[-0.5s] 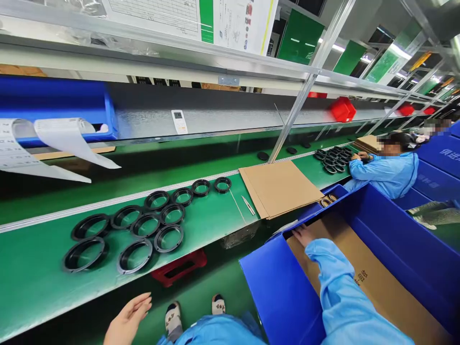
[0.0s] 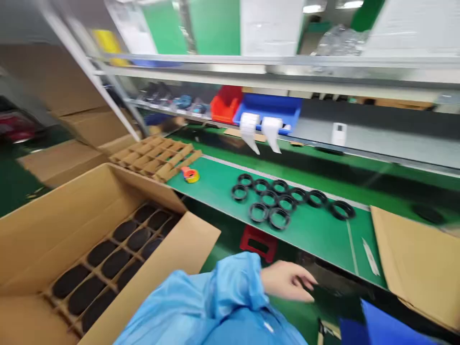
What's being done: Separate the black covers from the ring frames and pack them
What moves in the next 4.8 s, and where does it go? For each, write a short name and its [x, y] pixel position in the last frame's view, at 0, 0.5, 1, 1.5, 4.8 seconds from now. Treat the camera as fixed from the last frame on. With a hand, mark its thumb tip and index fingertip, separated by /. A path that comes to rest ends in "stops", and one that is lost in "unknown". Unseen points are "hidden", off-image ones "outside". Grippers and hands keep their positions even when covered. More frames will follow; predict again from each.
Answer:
printed cardboard sheet: outside [212, 201] [109, 244] [95, 267] [90, 240]
cardboard grid divider: [155, 156] [155, 156] [155, 156] [155, 156] [70, 111]
left hand: [309, 303]/[314, 282] [179, 284]/[187, 280] [73, 338]/[76, 338] [56, 343]/outside [45, 277]/[49, 275]

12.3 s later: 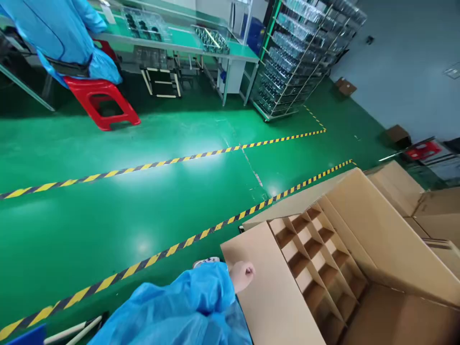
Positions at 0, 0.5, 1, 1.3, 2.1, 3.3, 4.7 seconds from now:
left hand: [250, 276]/[256, 277] [254, 274]/[255, 276] outside unknown

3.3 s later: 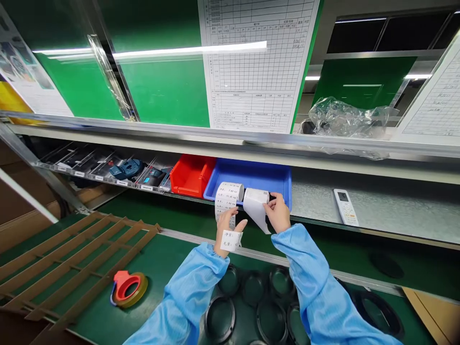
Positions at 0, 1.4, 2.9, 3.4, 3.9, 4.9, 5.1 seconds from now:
strip of QR code labels: [256, 207] [257, 213] [271, 220] stops
white weight label: [231, 241] [232, 244] [199, 258] outside hidden hidden hidden
white QR code label: hidden hidden [271, 323] outside hidden hidden hidden
left hand: [244, 220]/[237, 209] [249, 230]/[246, 229] [208, 234]/[210, 233] outside unknown
right hand: [265, 205]/[269, 196] [266, 205]/[271, 202] [286, 323]/[288, 327] outside unknown

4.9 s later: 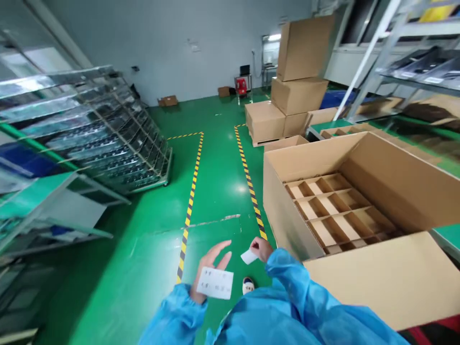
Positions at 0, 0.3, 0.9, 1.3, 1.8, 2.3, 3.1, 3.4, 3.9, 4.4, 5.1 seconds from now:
white weight label: [215, 283] [265, 224] [294, 205] [287, 208] [269, 230] [279, 237] [284, 240] [283, 235] [275, 244] [280, 249] [295, 249]
white QR code label: [249, 256] [257, 248] [253, 236] [267, 243] [286, 246] [295, 246] [297, 246] stops
large open cardboard box: [352, 220] [352, 220] [323, 188] [324, 187] [302, 188] stops
left hand: [229, 253]/[230, 241] [281, 219]/[287, 200] [311, 206]/[322, 195] [305, 211]/[318, 202] [282, 236]/[284, 236] [292, 236]/[290, 236] [295, 237]/[293, 236] [294, 233]/[290, 227] [285, 238]/[284, 236] [282, 231]/[286, 234] [292, 239]/[292, 239]
right hand: [249, 248]/[253, 250] [259, 242]/[261, 243] [257, 238]/[257, 239] [271, 250]/[271, 254] [292, 256]/[294, 259] [301, 257]/[309, 267] [302, 255]/[311, 266] [307, 263]/[315, 280] [276, 250]/[279, 252] [282, 258]/[285, 259] [298, 258]/[302, 261]

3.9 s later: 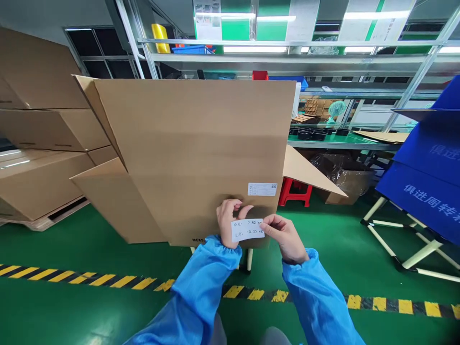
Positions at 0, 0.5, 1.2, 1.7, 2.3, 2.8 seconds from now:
white weight label: [248, 229] [258, 220] [262, 204] stops
left hand: [245, 205]/[241, 207] [234, 208]/[238, 208] [249, 201]/[248, 202] stops
right hand: [260, 225]/[262, 226] [273, 218]/[274, 221] [273, 201]/[275, 203] [273, 198]/[275, 202] [273, 198]/[275, 201] [272, 198]/[280, 203]

